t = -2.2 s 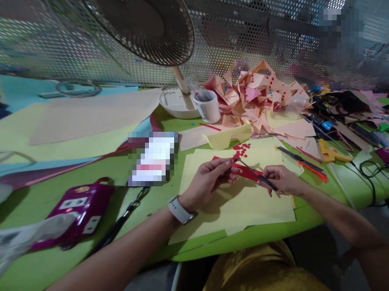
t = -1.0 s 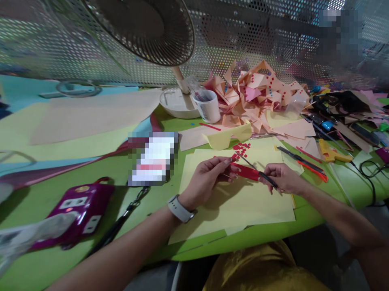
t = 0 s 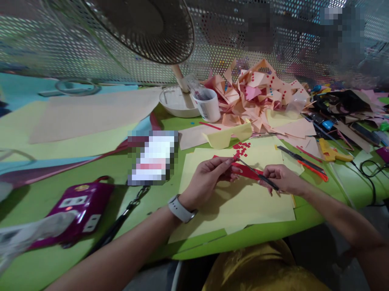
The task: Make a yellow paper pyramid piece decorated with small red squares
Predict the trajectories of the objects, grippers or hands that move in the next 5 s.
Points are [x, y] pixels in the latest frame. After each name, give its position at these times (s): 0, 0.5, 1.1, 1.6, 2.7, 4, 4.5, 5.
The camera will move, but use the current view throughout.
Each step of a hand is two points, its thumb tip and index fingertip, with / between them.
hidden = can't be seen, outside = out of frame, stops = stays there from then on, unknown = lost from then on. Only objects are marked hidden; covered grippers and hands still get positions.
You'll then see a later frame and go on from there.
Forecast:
black-handled scissors: [258, 175] [259, 176] [260, 175] [274, 158] [293, 142] [294, 148] stops
yellow hot glue gun: [330, 152] [330, 152] [330, 152] [330, 152] [330, 152] [327, 148] [304, 140] [262, 174]
folded yellow paper piece: [229, 136] [229, 136] [229, 136] [229, 136] [233, 139] [240, 145] [251, 162] [249, 160]
left hand: [236, 160]/[237, 162] [236, 160]/[237, 162] [237, 161]/[237, 163] [239, 157]/[238, 155] [217, 140]/[213, 141] [228, 149]/[215, 150] [233, 171]/[228, 161] [237, 179]/[225, 170]
right hand: [255, 188]/[267, 182] [254, 186]/[266, 182] [254, 186]/[264, 182] [266, 166]/[274, 167] [294, 146]/[299, 150] [333, 157]/[330, 143] [290, 148]/[285, 149] [253, 189]/[256, 183]

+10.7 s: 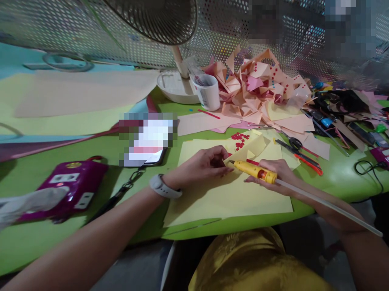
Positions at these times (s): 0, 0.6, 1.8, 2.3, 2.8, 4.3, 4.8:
yellow hot glue gun: [255, 171] [255, 169] [324, 131] [323, 139] [333, 146] stops
folded yellow paper piece: [248, 149] [248, 148] [253, 154] [249, 152] [250, 150] [246, 158] [250, 176]
metal tweezers: hidden hidden hidden hidden hidden [285, 99] [294, 109]
folded peach paper piece: hidden hidden hidden hidden [251, 114] [257, 107] [261, 110]
left hand: [235, 170]/[228, 164] [235, 170]/[227, 164] [233, 167]/[221, 161] [230, 166]/[220, 157] [229, 165]/[216, 152] [219, 171]/[210, 160] [227, 167]/[229, 160]
right hand: [247, 180]/[259, 176] [247, 178]/[261, 177] [313, 141]/[321, 122] [320, 147]/[322, 132] [309, 151]/[308, 150] [284, 114]/[281, 104] [291, 109]/[292, 101]

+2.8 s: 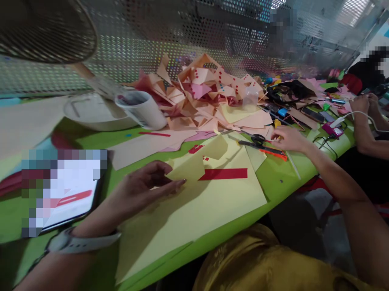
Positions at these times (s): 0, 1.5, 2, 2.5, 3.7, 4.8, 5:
folded yellow paper piece: [201, 160] [193, 170] [206, 187] stops
metal tweezers: hidden [235, 98] [248, 105] hidden [203, 122] [184, 127] [208, 133]
folded peach paper piece: [198, 121] [205, 113] [212, 115] [206, 121] stops
left hand: [186, 182]/[170, 173] [173, 193]/[159, 186] [182, 186]/[187, 177] unknown
right hand: [272, 141]/[272, 140] [238, 113]/[233, 104] [245, 106]/[244, 99] unknown

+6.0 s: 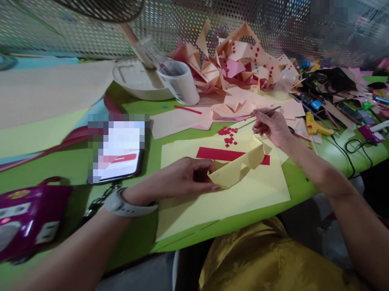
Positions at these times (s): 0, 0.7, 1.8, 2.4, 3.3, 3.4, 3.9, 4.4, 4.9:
folded yellow paper piece: [241, 169] [241, 166] [240, 165] [240, 164] [240, 164] [240, 164] [231, 160] stops
metal tweezers: [260, 116] [260, 119] [246, 110] [244, 113] [243, 114] [244, 114] [245, 121] [241, 144] [243, 148]
small red paper square: hidden hidden hidden hidden [225, 129] [225, 129] [219, 133] [216, 165] [218, 166]
right hand: [253, 111]/[253, 115] [247, 117]/[253, 122] [238, 97]/[243, 112] [234, 102]/[239, 115] [235, 103]/[239, 115] [235, 102]/[241, 115] [239, 105]/[242, 122] [237, 133]/[241, 142] [241, 136]/[244, 144]

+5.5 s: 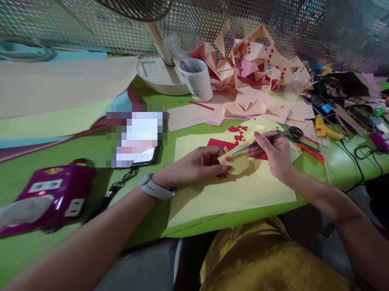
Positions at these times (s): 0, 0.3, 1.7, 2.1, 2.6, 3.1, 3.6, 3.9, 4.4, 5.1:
yellow hot glue gun: [324, 129] [324, 129] [324, 129] [324, 129] [324, 129] [322, 128] [303, 126] [261, 155] [258, 167] [257, 168]
folded yellow paper piece: [242, 157] [242, 157] [242, 166] [242, 165] [238, 165] [243, 165] [246, 160] [238, 163] [240, 156] [240, 155]
metal tweezers: [258, 143] [258, 143] [297, 126] [286, 147] [282, 148] [272, 142] stops
small red paper square: [229, 159] [228, 158] [219, 161] [219, 160] [214, 162] [221, 159] [225, 154] stops
left hand: [235, 170]/[230, 165] [234, 171]/[231, 165] [227, 161]/[217, 166] [232, 177]/[217, 167] [227, 177]/[217, 168] [229, 178]/[221, 164] [228, 177]/[230, 157] [225, 176]/[231, 154] [226, 174]/[227, 156] [226, 175]/[226, 161]
right hand: [254, 134]/[255, 142] [254, 134]/[256, 141] [289, 113]/[279, 122] [272, 147]/[265, 142] [289, 145]/[275, 139] [325, 136]/[323, 122] [295, 141]/[292, 136] [255, 170]/[259, 164] [253, 181]/[261, 173] [251, 179]/[265, 174]

